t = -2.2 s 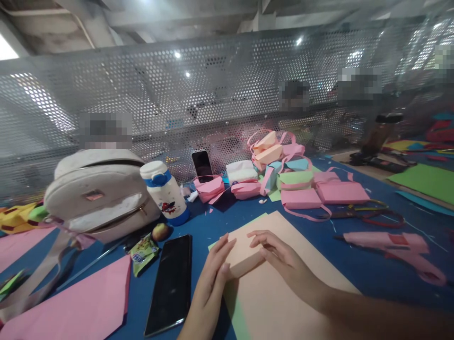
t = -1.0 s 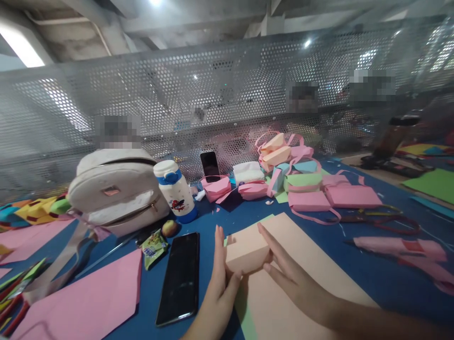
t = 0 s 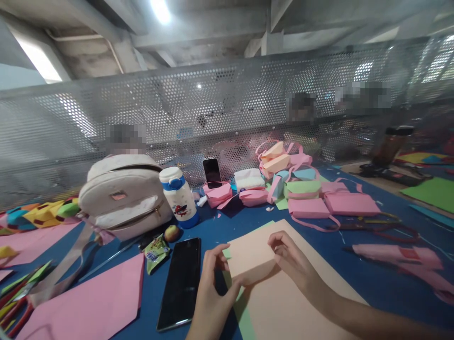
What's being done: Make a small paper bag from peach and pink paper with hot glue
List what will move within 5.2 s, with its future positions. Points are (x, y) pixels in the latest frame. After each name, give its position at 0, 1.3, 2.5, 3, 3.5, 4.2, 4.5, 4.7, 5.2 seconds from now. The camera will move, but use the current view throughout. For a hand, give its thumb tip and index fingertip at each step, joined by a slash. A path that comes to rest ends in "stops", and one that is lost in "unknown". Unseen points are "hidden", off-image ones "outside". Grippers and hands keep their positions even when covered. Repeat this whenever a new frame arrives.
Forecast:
left hand: (237, 274)/(229, 248) (238, 270)/(243, 260) unknown
right hand: (274, 253)/(270, 248) (270, 253)/(265, 250) (269, 255)/(261, 250) (269, 256)/(260, 250) (270, 260)/(259, 244) (269, 252)/(257, 246) (266, 257)/(264, 257) (265, 259)/(266, 259) (263, 262)/(262, 268)

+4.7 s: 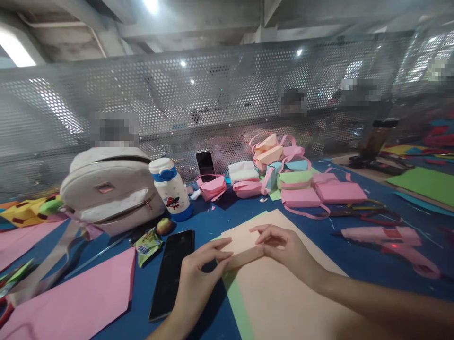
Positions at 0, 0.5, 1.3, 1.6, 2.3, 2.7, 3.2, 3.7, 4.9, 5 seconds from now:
peach folded paper bag: (245, 247) (243, 249) (243, 254) (245, 255) (245, 250) (243, 249) (244, 255) (247, 253) (247, 279) (250, 283)
left hand: (228, 256)/(233, 260) (233, 257)/(237, 262) (233, 263)/(235, 271) (233, 266)/(235, 274) (228, 264)/(231, 267) (230, 260)/(228, 236) (232, 265)/(218, 223) (235, 274)/(239, 237) (227, 256)/(239, 266) (229, 258)/(237, 275)
right hand: (257, 245)/(258, 246) (255, 249)/(254, 254) (252, 249)/(253, 256) (254, 251)/(257, 258) (259, 246)/(262, 250) (264, 237)/(261, 238) (262, 237)/(266, 245) (272, 244)/(262, 240) (266, 249)/(255, 244) (264, 249)/(255, 247)

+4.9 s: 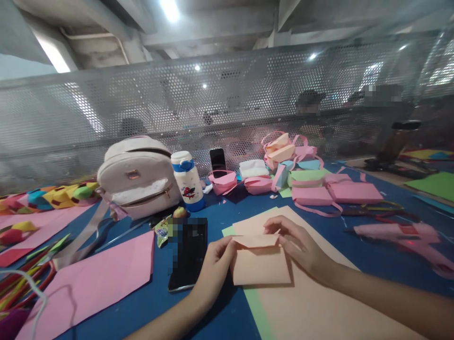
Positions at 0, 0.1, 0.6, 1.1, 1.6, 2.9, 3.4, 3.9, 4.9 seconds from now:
peach folded paper bag: (259, 260) (262, 263) (272, 274) (275, 281) (276, 287) (276, 288) (275, 291) (273, 288) (271, 287)
left hand: (241, 238)/(251, 249) (243, 239)/(249, 257) (253, 245)/(252, 266) (254, 245)/(249, 269) (258, 248)/(252, 265) (258, 253)/(258, 264) (257, 252)/(255, 265) (256, 254)/(254, 266) (258, 256)/(259, 262)
right hand: (277, 234)/(267, 230) (276, 234)/(267, 233) (273, 230)/(284, 245) (271, 234)/(285, 252) (269, 239)/(290, 253) (266, 246)/(288, 255) (266, 249)/(287, 255) (264, 250)/(285, 256) (263, 253)/(285, 257)

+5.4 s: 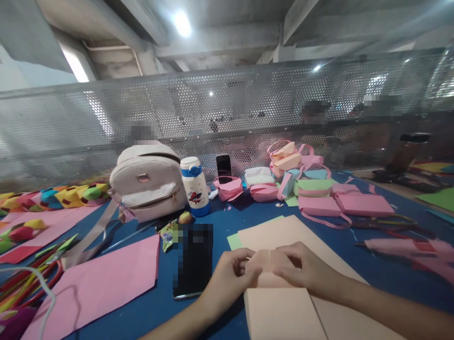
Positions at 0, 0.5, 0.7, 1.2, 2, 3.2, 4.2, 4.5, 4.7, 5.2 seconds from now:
peach folded paper bag: (278, 300) (278, 302) (278, 303) (278, 302) (279, 301) (280, 286) (280, 300) (280, 299) (280, 298) (276, 292)
left hand: (266, 268)/(264, 273) (265, 271)/(267, 276) (265, 271)/(267, 276) (266, 272)/(268, 277) (264, 274)/(268, 276) (262, 262)/(263, 262) (265, 266)/(264, 270) (263, 267)/(264, 269) (262, 267)/(264, 263) (256, 265)/(257, 263)
right hand: (272, 269)/(293, 272) (275, 272)/(295, 273) (275, 272)/(296, 271) (276, 272)/(295, 272) (271, 270)/(290, 273) (279, 232)/(291, 251) (269, 263)/(289, 267) (270, 267)/(290, 272) (270, 266)/(290, 272) (272, 251)/(282, 261)

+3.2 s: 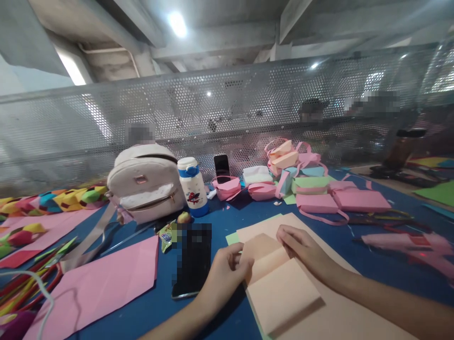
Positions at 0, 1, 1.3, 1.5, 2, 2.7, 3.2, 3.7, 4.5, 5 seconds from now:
peach folded paper bag: (277, 283) (277, 296) (277, 295) (277, 295) (273, 289) (273, 287) (275, 291) (269, 265) (262, 250) (249, 248)
left hand: (260, 260)/(261, 260) (262, 264)/(261, 268) (261, 265)/(262, 266) (260, 265)/(261, 261) (254, 263)/(255, 261) (255, 261)/(253, 257) (256, 264)/(254, 261) (254, 269)/(258, 245) (267, 285)/(280, 283) (253, 267)/(243, 223)
right hand: (276, 230)/(288, 248) (266, 261)/(286, 264) (267, 265)/(287, 269) (267, 264)/(287, 270) (269, 248)/(279, 259) (268, 250)/(275, 257) (268, 255)/(282, 263) (275, 240)/(275, 237) unknown

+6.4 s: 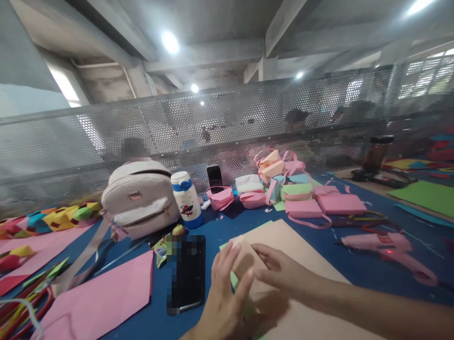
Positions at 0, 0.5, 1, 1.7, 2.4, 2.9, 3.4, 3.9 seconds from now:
peach folded paper bag: (247, 264) (239, 216) (246, 215) stops
small pink paper sheet: (233, 208) (233, 208) (233, 208) (233, 208) (231, 204) (243, 199) (281, 298) (276, 314)
left hand: (276, 308)/(257, 269) (287, 327)/(288, 299) (278, 326)/(280, 315) (277, 318)/(280, 313) (274, 314)/(281, 306) (219, 239)/(245, 239) (250, 272)/(253, 254) (250, 286)/(258, 280)
right hand: (253, 269)/(238, 246) (246, 215)/(236, 211) (255, 253)/(250, 254) (235, 251)/(232, 244) (234, 197)/(233, 191) (239, 191)/(226, 194) (280, 267)/(268, 255) (275, 262)/(270, 267)

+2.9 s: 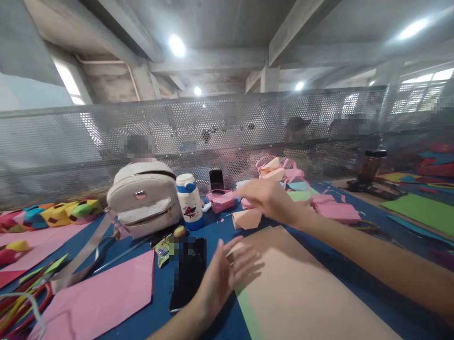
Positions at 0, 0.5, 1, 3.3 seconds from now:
small pink paper sheet: (246, 203) (281, 301) (275, 315) (281, 321)
left hand: (224, 241)/(248, 242) (253, 274)/(255, 257) (251, 289)/(258, 282) unknown
right hand: (245, 196)/(232, 198) (280, 271)/(269, 258) (275, 266)/(271, 271) (284, 296)/(262, 276)

